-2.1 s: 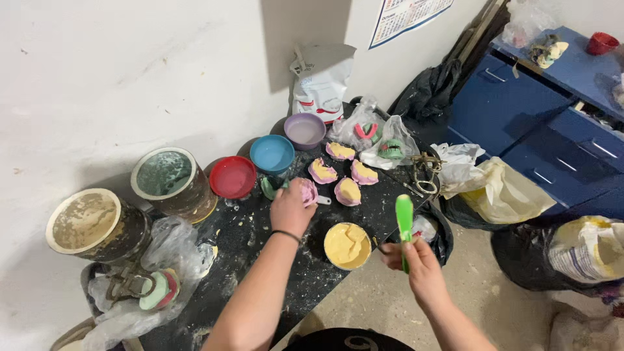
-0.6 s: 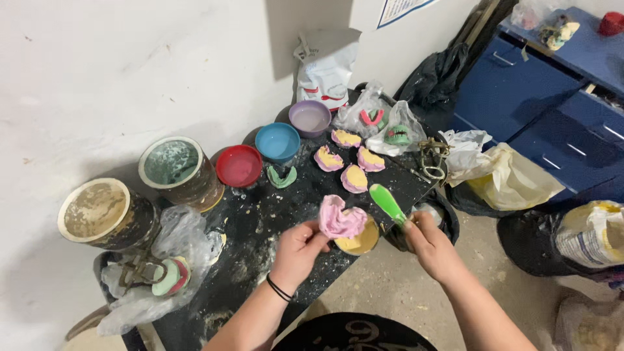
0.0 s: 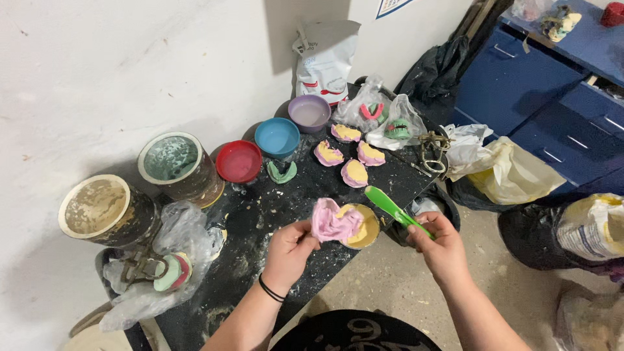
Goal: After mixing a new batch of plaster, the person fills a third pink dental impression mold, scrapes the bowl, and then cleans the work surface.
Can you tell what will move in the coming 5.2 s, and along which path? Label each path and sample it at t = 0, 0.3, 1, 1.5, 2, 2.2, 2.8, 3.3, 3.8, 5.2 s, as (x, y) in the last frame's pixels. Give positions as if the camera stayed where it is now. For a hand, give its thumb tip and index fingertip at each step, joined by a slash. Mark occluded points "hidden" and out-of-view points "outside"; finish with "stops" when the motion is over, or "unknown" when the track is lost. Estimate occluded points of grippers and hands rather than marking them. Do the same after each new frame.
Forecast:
pink dental impression mold: (334, 223) (322, 217) (325, 214) (344, 218) (356, 220) (353, 219) (342, 217) (343, 240) (348, 237) (347, 235)
green spatula: (398, 213) (393, 227) (382, 243) (402, 226) (402, 238) (402, 234) (413, 225) (378, 223) (379, 226) (382, 227)
left hand: (318, 234)/(323, 232) (318, 236)/(323, 230) (322, 234)/(325, 222) (340, 236)/(345, 237) (348, 238)/(350, 245) (345, 237)/(347, 244) (334, 235)/(338, 239) (335, 256)/(342, 252) (339, 252)/(346, 255) (339, 251)/(344, 247)
right hand: (409, 228)/(415, 220) (405, 229)/(403, 225) (403, 243)/(393, 241) (426, 234)/(424, 227) (410, 252)/(409, 240) (416, 249)/(413, 236) (423, 238)/(421, 228) (379, 220)/(382, 225) stops

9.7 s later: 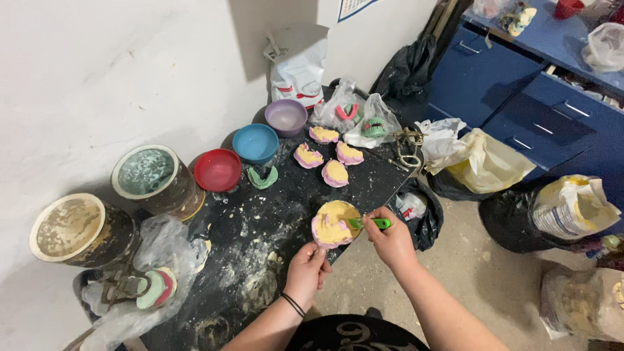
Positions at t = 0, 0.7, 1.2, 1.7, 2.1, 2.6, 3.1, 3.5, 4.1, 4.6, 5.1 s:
green spatula: (364, 223) (366, 223) (365, 224) (365, 223) (365, 224) (365, 222) (365, 222) (365, 222) (365, 220) (388, 213) (374, 226)
left hand: (322, 250)/(329, 248) (323, 248)/(328, 248) (324, 249)/(330, 247) (324, 247)/(331, 245) (323, 249)/(331, 248) (323, 245)/(330, 244) (325, 249)/(331, 246) (324, 247)/(330, 246) (324, 246)/(331, 245) (329, 241)/(337, 236) (331, 240)/(341, 238)
right hand: (365, 219)/(368, 225) (366, 219)/(370, 225) (366, 219)/(369, 225) (366, 218)/(370, 225) (366, 218)/(370, 226) (366, 217)/(370, 225) (365, 217)/(368, 223) (365, 216)/(368, 224) (365, 215)/(370, 225) (401, 210)/(397, 211) (383, 221)/(384, 225)

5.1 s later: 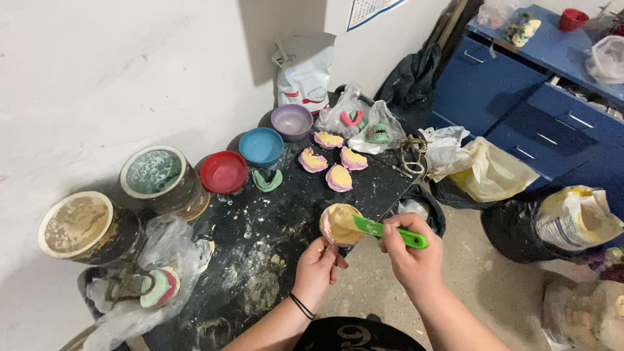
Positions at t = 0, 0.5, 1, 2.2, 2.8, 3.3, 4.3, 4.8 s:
pink dental impression mold: (338, 227) (339, 228) (322, 226) (336, 224) (339, 226) (334, 224) (337, 224) (340, 227)
green spatula: (378, 230) (379, 234) (372, 231) (380, 235) (376, 242) (389, 243) (391, 239) (384, 234)
left hand: (335, 243)/(344, 242) (332, 246)/(340, 246) (321, 245)/(322, 236) (328, 243)/(334, 243) (331, 244)/(334, 251) (327, 241)/(330, 253) (330, 243)/(332, 253) (335, 246)/(336, 258)
right hand: (387, 225)/(388, 230) (380, 234)/(379, 237) (369, 237)/(365, 225) (390, 247)/(388, 233) (389, 260)/(382, 247) (402, 258)/(398, 246) (405, 250)/(400, 240) (393, 239)/(389, 230)

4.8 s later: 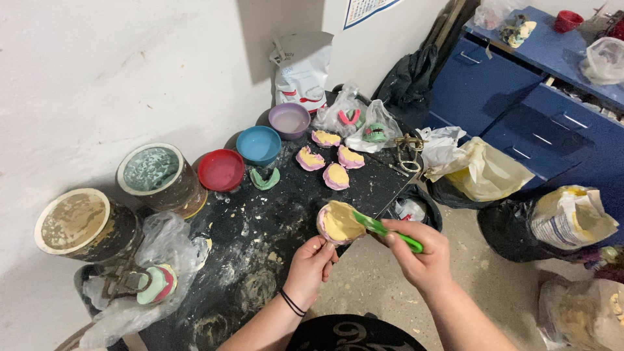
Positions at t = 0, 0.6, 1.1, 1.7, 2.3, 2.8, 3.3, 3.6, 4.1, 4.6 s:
pink dental impression mold: (337, 224) (331, 221) (311, 213) (320, 219) (339, 220) stops
green spatula: (380, 230) (387, 215) (362, 240) (384, 222) (368, 232) (366, 236) (376, 218) (371, 217) (372, 212) (376, 232)
left hand: (332, 244)/(333, 255) (320, 241)/(326, 243) (309, 231)/(311, 222) (317, 239)/(322, 239) (335, 236)/(338, 248) (336, 237)/(339, 249) (336, 241)/(337, 246) stops
right hand: (389, 236)/(385, 226) (402, 219)/(397, 213) (365, 244)/(360, 237) (402, 228)/(397, 222) (372, 236)/(366, 231) (369, 238)/(364, 233) (384, 223)/(376, 220) (376, 220)/(372, 217) (377, 215)/(373, 214) (383, 238)/(378, 234)

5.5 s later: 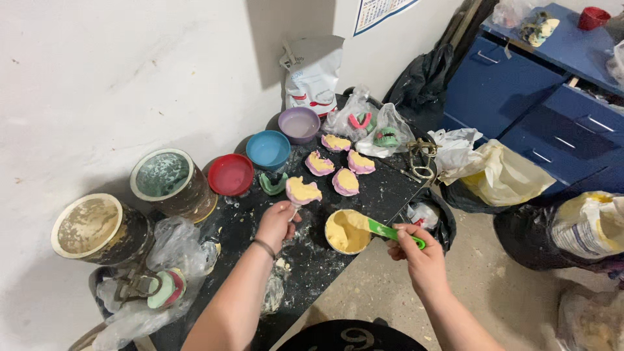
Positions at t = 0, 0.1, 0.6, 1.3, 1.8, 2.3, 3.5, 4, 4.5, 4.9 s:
green spatula: (385, 231) (383, 232) (381, 228) (377, 233) (370, 199) (364, 166) (347, 192) (350, 198) (345, 186) (345, 206)
mixing bowl of yellow plaster: (347, 231) (347, 231) (347, 231) (350, 232) (344, 217) (344, 192) (327, 186) (327, 187) (317, 183) (313, 181)
left hand: (293, 208)/(300, 207) (297, 203)/(302, 203) (303, 196)/(300, 207) (327, 219)/(331, 223) (323, 204)/(332, 199) (331, 178)/(331, 176) (303, 178)/(317, 176) (305, 174)/(315, 177) (313, 173)/(303, 168) (300, 173)/(296, 168)
right hand: (401, 232)/(394, 228) (398, 232)/(391, 229) (395, 228)/(388, 226) (382, 228)/(373, 223) (377, 199)/(372, 191) (384, 165)/(376, 162) (375, 195)/(352, 189) (367, 198)/(359, 195) (366, 187)/(359, 190) (358, 207)/(349, 206)

